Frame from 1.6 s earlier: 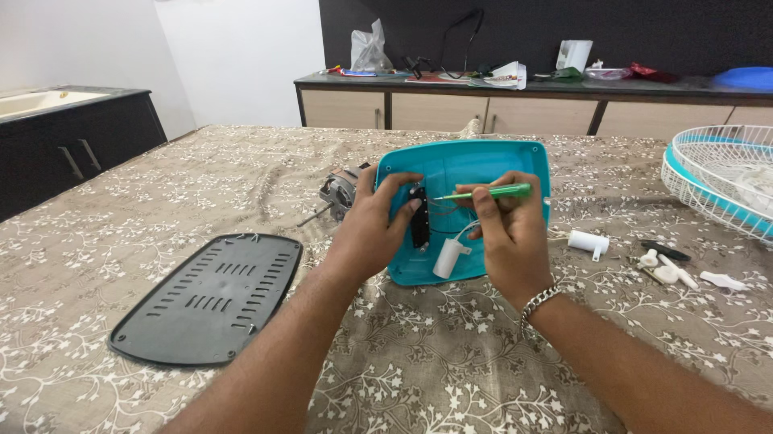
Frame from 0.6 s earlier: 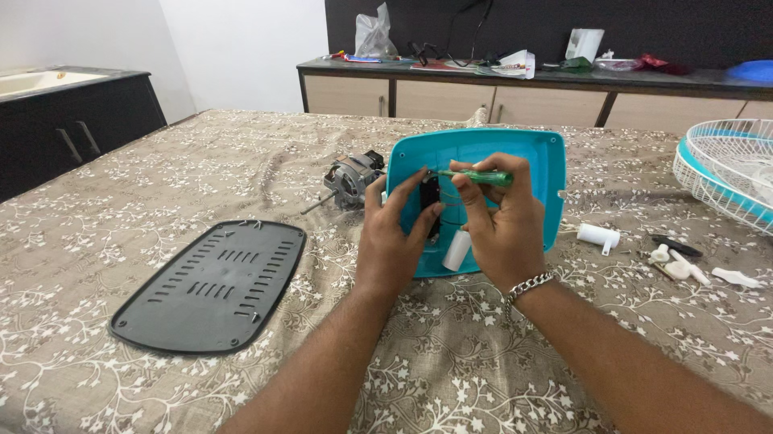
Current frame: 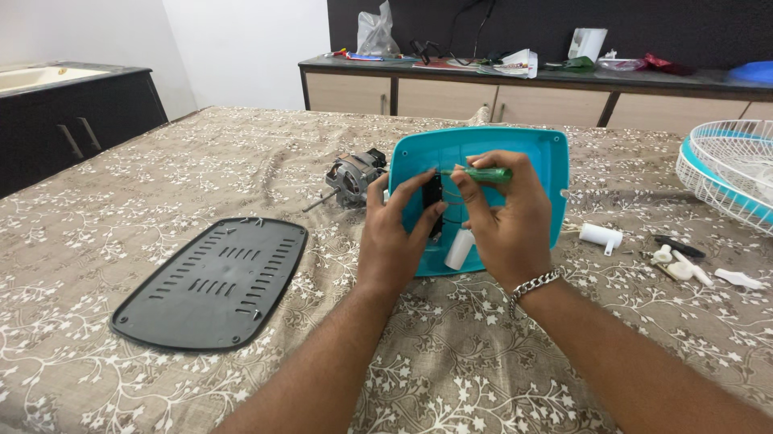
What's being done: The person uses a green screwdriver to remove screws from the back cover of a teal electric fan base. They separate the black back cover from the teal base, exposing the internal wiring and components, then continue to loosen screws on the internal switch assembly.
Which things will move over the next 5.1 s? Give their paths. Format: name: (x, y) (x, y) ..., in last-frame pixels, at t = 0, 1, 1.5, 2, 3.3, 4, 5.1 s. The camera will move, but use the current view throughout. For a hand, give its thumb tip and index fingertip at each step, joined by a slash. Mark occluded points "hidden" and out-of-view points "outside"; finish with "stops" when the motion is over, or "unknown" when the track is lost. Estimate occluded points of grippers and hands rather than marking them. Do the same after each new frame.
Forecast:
green screwdriver: (479, 175) (467, 180) (460, 183) (465, 176) hidden (456, 176) (456, 180)
right hand: (457, 178)/(480, 161) (449, 187)/(439, 157) (452, 190)/(440, 160) (456, 179)/(456, 143) (446, 194)/(440, 163) (453, 187)/(449, 161) (456, 197)/(453, 168)

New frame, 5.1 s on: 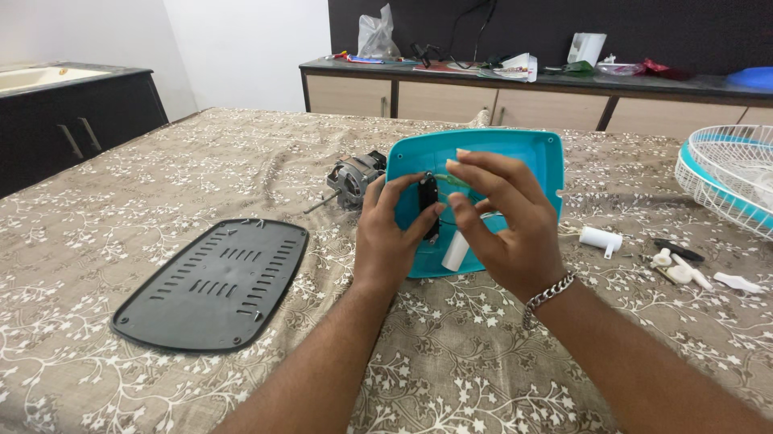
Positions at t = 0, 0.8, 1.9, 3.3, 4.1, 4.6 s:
green screwdriver: (458, 182) (456, 183) (446, 184) (493, 191) (440, 231) (399, 272)
small metal screw: (429, 175) (429, 174) hidden (446, 162) hidden hidden
left hand: (441, 208)/(418, 176) (439, 204)/(420, 172) (436, 191)/(430, 168) (447, 169)/(439, 161) (421, 243)/(421, 228) (277, 220)/(269, 203)
right hand: (457, 199)/(455, 171) (466, 204)/(454, 178) (445, 209)/(443, 192) (472, 187)/(470, 188) (422, 235)/(422, 257) (379, 285)/(373, 277)

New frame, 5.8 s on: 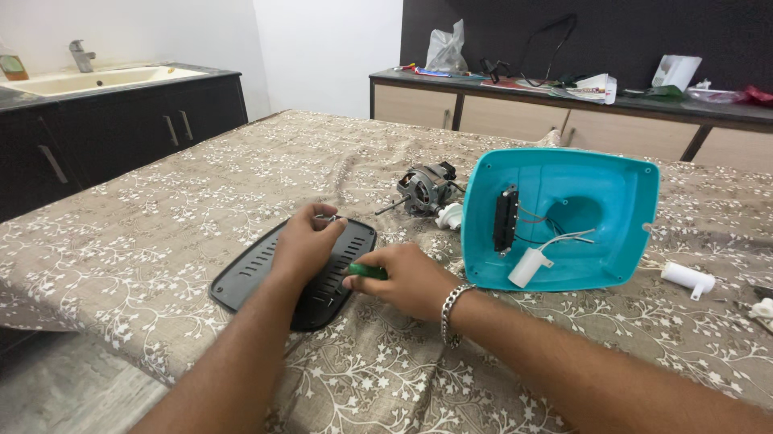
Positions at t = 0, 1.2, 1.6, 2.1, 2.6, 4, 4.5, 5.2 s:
teal fan base: (557, 219) (557, 219) (557, 219) (570, 192) (546, 178) (561, 185) (558, 186) (553, 183)
green screwdriver: (365, 271) (600, 228) (561, 264) (615, 233) (603, 229) (590, 221) (583, 229) (577, 230)
left hand: (343, 222)/(330, 213) (514, 260)/(523, 171) (496, 231)/(464, 214) (504, 198)/(514, 212) (507, 218)/(509, 211) (520, 220)/(506, 213) (515, 220)/(499, 210) (511, 217)/(493, 203)
right hand: (345, 287)/(355, 278) (585, 236)/(587, 219) (543, 275)/(545, 256) (603, 233)/(605, 221) (590, 227)/(591, 221) (562, 239)/(594, 191) (564, 238)/(574, 207) (576, 243)/(579, 212)

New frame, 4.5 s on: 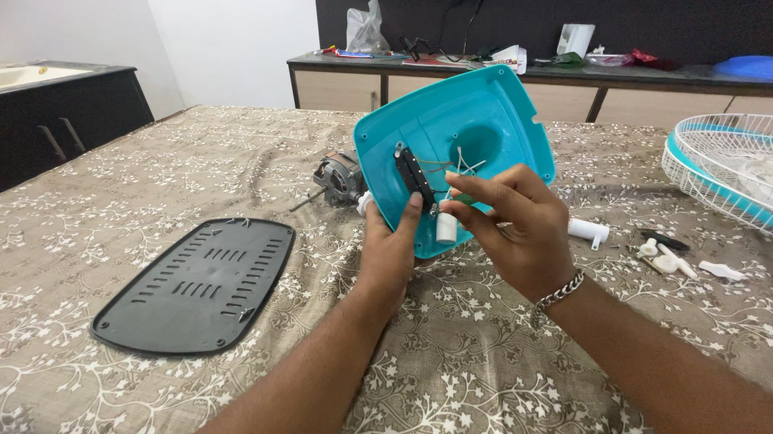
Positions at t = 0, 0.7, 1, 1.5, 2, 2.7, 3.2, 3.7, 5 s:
teal fan base: (455, 158) (451, 156) (439, 148) (455, 160) (447, 156) (461, 163) (460, 162) (449, 159) (451, 157)
green screwdriver: (465, 199) (463, 201) (446, 206) (472, 198) (459, 211) (463, 209) (469, 204) (493, 178) (482, 197)
right hand: (451, 211)/(452, 178) (465, 214)/(461, 183) (463, 222)/(450, 198) (460, 209)/(467, 165) (464, 227)/(450, 188) (461, 224)/(461, 188) (458, 213)/(458, 184) (490, 187)/(502, 157) (480, 206)/(495, 184)

